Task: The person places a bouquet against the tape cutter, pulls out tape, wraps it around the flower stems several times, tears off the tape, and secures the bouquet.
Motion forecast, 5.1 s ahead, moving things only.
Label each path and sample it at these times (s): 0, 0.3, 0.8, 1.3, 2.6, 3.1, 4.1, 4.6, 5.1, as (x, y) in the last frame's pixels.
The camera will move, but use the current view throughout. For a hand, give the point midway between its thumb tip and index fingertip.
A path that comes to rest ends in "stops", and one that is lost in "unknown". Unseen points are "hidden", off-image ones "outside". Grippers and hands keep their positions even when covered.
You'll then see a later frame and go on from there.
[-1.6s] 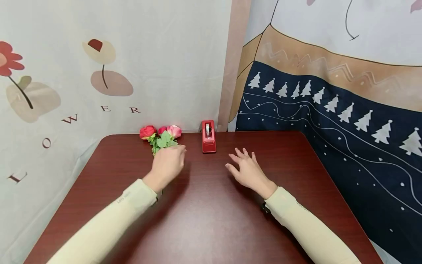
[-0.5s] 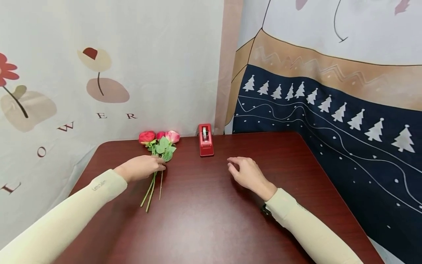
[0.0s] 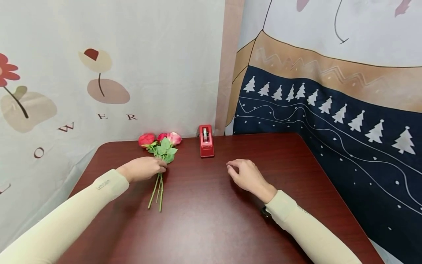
bouquet of red and pink roses: (161, 155) (161, 156) (162, 157) (165, 157) (181, 165) stops
left hand: (153, 172) (155, 172) (158, 172) (171, 172) (203, 168) (197, 159) (195, 148) stops
right hand: (221, 166) (221, 167) (221, 168) (221, 167) (221, 160) (217, 157) (202, 145) stops

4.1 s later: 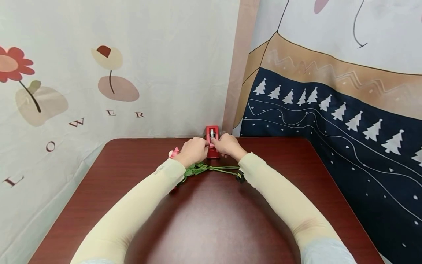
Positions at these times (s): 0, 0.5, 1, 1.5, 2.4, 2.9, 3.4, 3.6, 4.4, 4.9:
bouquet of red and pink roses: (192, 170) (192, 170) (192, 170) (192, 170) (192, 170) (192, 170) (192, 170) (192, 170) (181, 167) (184, 165)
left hand: (202, 149) (201, 150) (203, 149) (202, 149) (203, 148) (202, 151) (200, 151) (201, 151) (201, 171) (200, 171)
right hand: (209, 146) (208, 146) (209, 149) (208, 143) (210, 150) (210, 155) (209, 162) (209, 163) (212, 171) (210, 174)

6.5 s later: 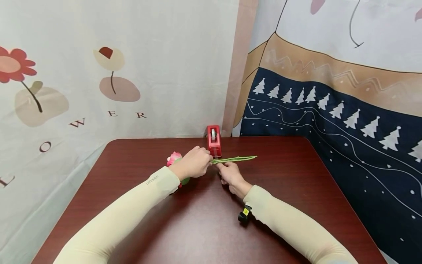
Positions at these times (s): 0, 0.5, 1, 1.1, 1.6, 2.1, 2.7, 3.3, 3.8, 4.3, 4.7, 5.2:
bouquet of red and pink roses: (188, 165) (188, 165) (187, 164) (186, 163) (185, 160) (186, 157) (186, 157) (187, 158) (186, 155) stops
left hand: (205, 165) (204, 165) (203, 166) (201, 165) (201, 163) (202, 159) (203, 161) (207, 164) (206, 164) (204, 159) (203, 157) (204, 161)

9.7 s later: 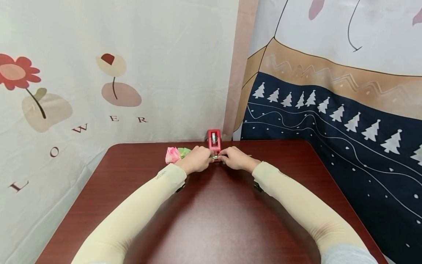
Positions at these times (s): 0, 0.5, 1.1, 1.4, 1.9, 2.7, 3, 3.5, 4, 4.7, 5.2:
bouquet of red and pink roses: (186, 157) (186, 156) (186, 158) (185, 159) (187, 164) (184, 162) (184, 162) (185, 169) stops
left hand: (207, 162) (208, 160) (208, 164) (207, 167) (208, 175) (206, 171) (206, 172) (209, 171) (208, 169) stops
right hand: (213, 160) (212, 159) (213, 162) (213, 166) (215, 173) (214, 170) (214, 170) (213, 169) (213, 168) stops

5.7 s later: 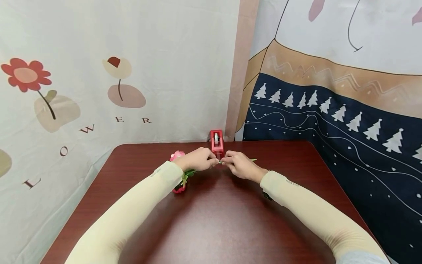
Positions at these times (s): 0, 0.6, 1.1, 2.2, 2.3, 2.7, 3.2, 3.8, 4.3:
bouquet of red and pink roses: (189, 169) (189, 164) (188, 157) (188, 156) (188, 156) (187, 158) (188, 161) (188, 164) (188, 165)

